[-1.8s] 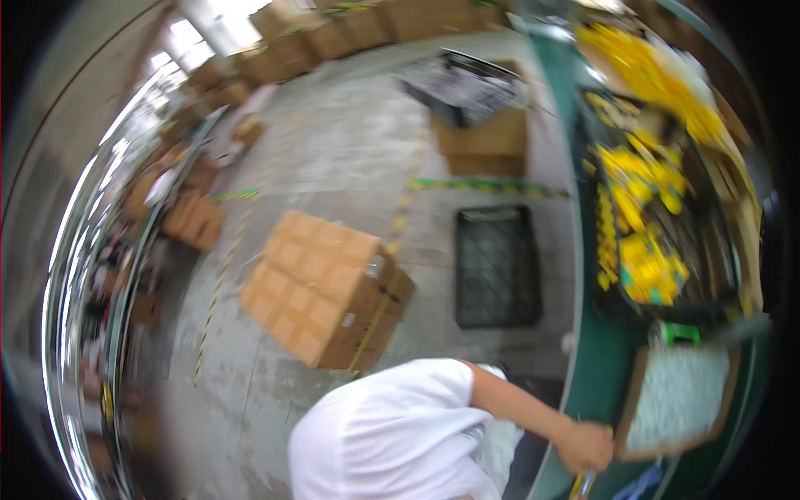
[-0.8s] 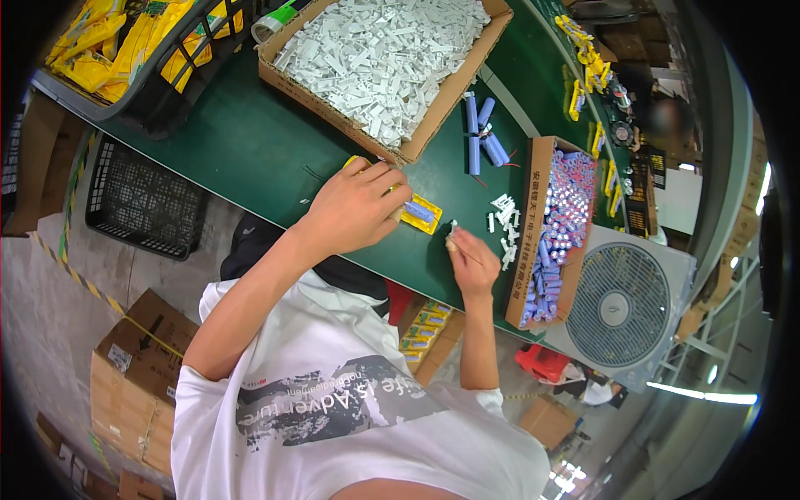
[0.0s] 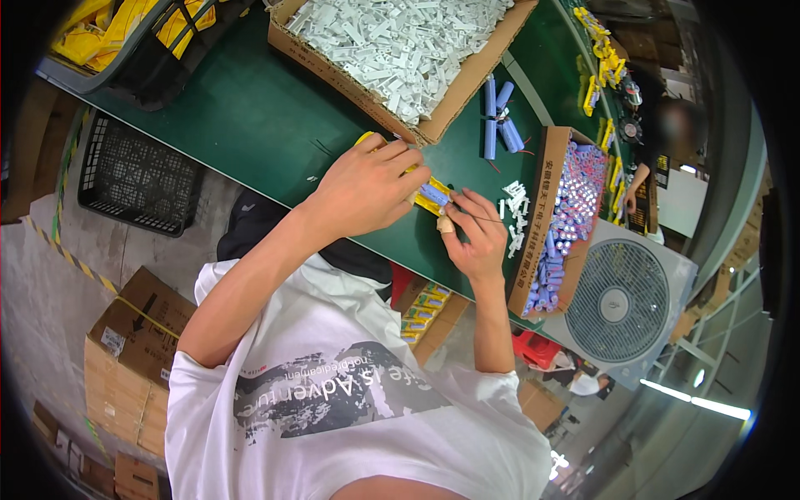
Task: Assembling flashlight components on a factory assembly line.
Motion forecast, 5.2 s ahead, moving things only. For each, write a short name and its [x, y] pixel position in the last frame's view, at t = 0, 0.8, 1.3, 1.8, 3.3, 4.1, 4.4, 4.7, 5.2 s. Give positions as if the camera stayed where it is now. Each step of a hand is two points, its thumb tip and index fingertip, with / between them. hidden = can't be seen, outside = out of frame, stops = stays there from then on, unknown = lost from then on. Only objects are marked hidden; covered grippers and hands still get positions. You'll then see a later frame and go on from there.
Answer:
yellow flashlight housing with battery: [408, 176] [407, 177] [407, 177] [403, 182] [404, 181] [598, 101] [517, 67] [406, 129] [371, 240]
small white plastic clip: [445, 210] hidden hidden [441, 208] [444, 210] [458, 204] [466, 201] [477, 196] [475, 264]
left hand: [404, 194]/[413, 180] [403, 195]/[413, 179] [402, 193]/[413, 179] [399, 194]/[407, 182] [401, 194]/[408, 183] [347, 219]/[359, 202] [349, 218]/[358, 180] [442, 163]/[425, 68] [457, 274]/[444, 217]
right hand: [444, 217]/[450, 209] [443, 217]/[449, 208] [436, 223]/[442, 209] [430, 221]/[451, 197] [435, 226]/[445, 212] [584, 160]/[598, 165] [527, 142]/[550, 144] [438, 217]/[471, 204] [430, 288]/[463, 260]

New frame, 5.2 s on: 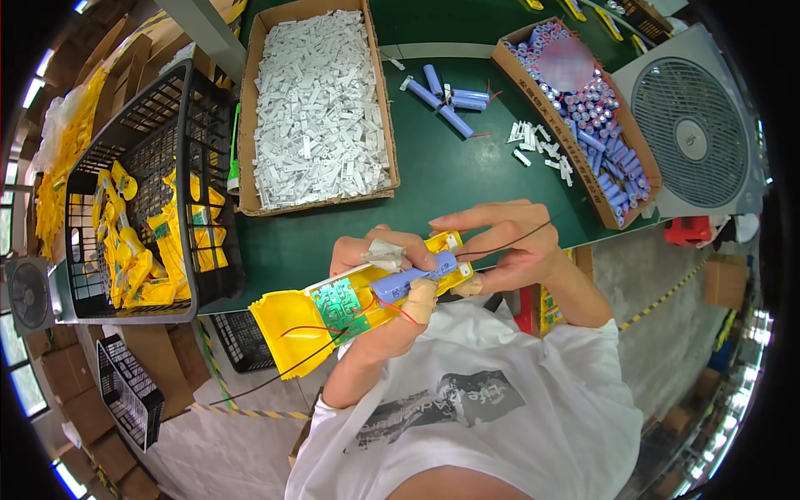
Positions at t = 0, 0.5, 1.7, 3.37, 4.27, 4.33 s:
yellow flashlight housing with battery: [365, 297] [384, 317] [390, 271] [417, 231] outside outside
small white plastic clip: [459, 255] [473, 254] [465, 243] [469, 236] hidden hidden
left hand: [432, 280]/[386, 257] [462, 294]/[436, 285] [453, 277]/[411, 254] [425, 247]/[396, 220] [466, 250]/[466, 221] [451, 272]/[452, 253]
right hand: [456, 289]/[456, 256] [475, 290]/[469, 254] [459, 267]/[440, 236] [463, 268]/[449, 223] [486, 50]/[502, 29] [461, 5]/outside

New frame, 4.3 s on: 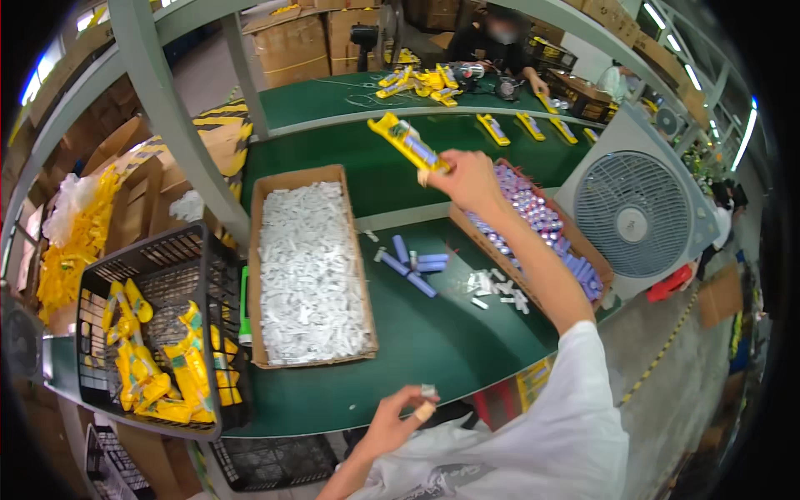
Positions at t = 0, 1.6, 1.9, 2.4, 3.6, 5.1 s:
yellow flashlight housing with battery: [408, 144] [450, 143] stops
yellow flashlight housing: hidden hidden [187, 348] [282, 372] [398, 378] [399, 384]
purple battery with wires: [421, 285] [421, 285] [421, 285] [426, 304] [466, 355] [407, 383]
left hand: [431, 406]/[431, 391] [196, 299]/[173, 287] [189, 295]/[170, 293] [216, 366]/[201, 352] [424, 377]/[412, 370] [390, 394]/[385, 393]
right hand: [424, 181]/[443, 164] outside [445, 295]/[439, 274] [437, 314]/[442, 301] [461, 364]/[466, 345] [412, 406]/[398, 379]

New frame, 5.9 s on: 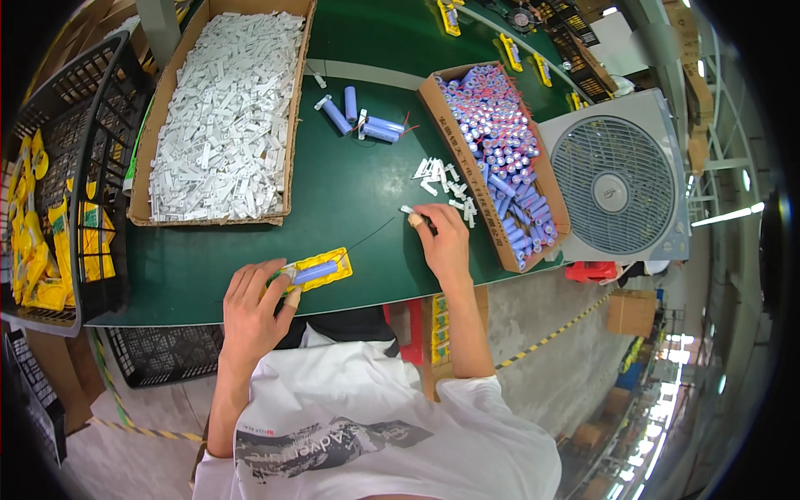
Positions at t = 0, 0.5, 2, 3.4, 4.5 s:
yellow flashlight housing: [300, 275] [301, 275] [266, 280] [430, 35] [496, 64]
purple battery with wires: [315, 272] [318, 272] [325, 273] [420, 80] [391, 0]
small white plastic clip: [408, 210] [375, 247] [356, 262] hidden hidden
left hand: [293, 291]/[286, 279] [293, 288]/[288, 276] [306, 294]/[296, 286] [280, 290]/[251, 265] [46, 193]/[39, 185]
right hand: [417, 217]/[420, 209] [384, 254]/[382, 243] [362, 255]/[347, 233] [442, 116]/[431, 109] [377, 24]/[409, 13]

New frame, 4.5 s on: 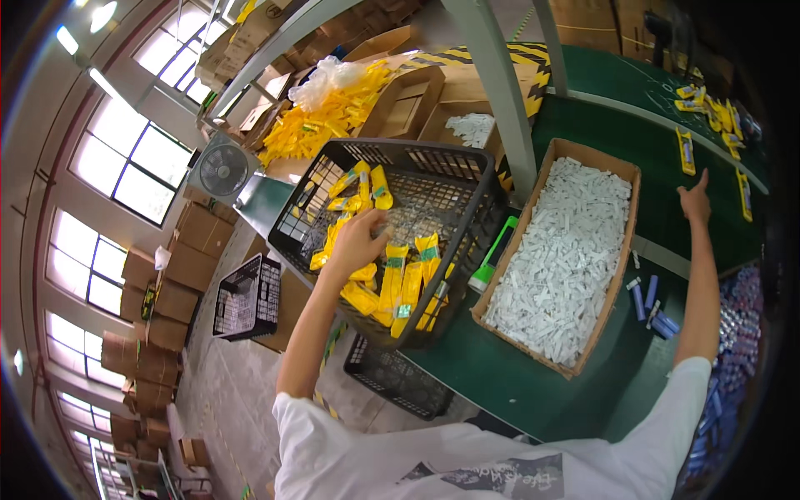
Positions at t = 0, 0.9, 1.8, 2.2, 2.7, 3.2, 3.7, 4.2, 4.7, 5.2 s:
yellow flashlight housing: hidden [395, 181] [552, 409] [549, 405] stops
purple battery with wires: [661, 329] [658, 330] [603, 437] [604, 428] [600, 424] [557, 418] stops
left hand: [392, 234]/[383, 220] [356, 172]/[356, 170] [553, 422]/[565, 404] [556, 422]/[557, 411] [558, 413]/[558, 409] [539, 410]/[546, 405] [540, 404]/[541, 400] [531, 407]/[530, 403] stops
right hand: [679, 183]/[702, 171] [649, 321]/[655, 308] [606, 400]/[601, 402] [609, 421]/[606, 420] [593, 431]/[604, 418] [563, 424]/[566, 409] [554, 421]/[556, 410] [549, 421]/[553, 410] [556, 423]/[560, 414] [553, 425]/[558, 415]

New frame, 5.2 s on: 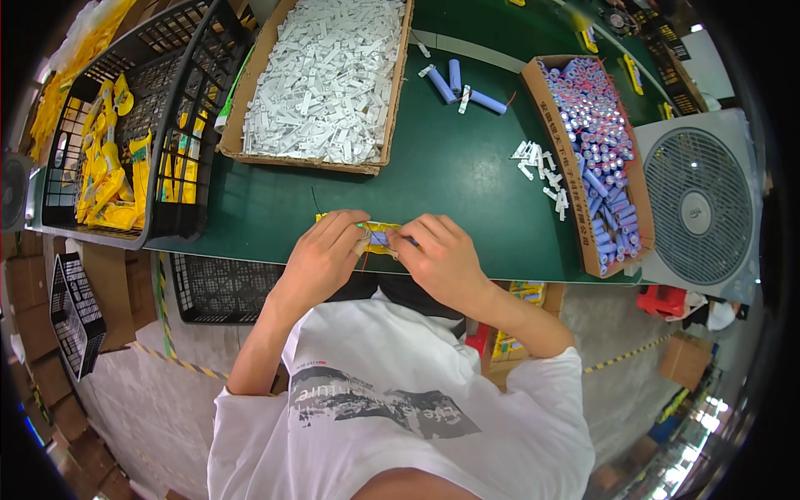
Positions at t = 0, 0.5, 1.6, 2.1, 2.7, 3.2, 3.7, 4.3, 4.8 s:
yellow flashlight housing: [370, 236] [375, 245] [362, 244] [359, 241] [365, 241] [357, 242] [361, 236] [491, 1] outside
purple battery with wires: [388, 239] [391, 247] [378, 244] [377, 243] [385, 243] [376, 244] [378, 237] [513, 21] outside
small white plastic clip: [465, 99] [465, 99] [433, 258] [422, 243] [419, 244] [418, 239] [413, 234] hidden hidden
right hand: [395, 256]/[395, 242] [482, 129]/[483, 114] [435, 268]/[442, 256] [430, 246]/[434, 235] [437, 253]/[433, 246] [434, 261]/[427, 248] [420, 253]/[427, 242] [515, 70]/[528, 70] outside

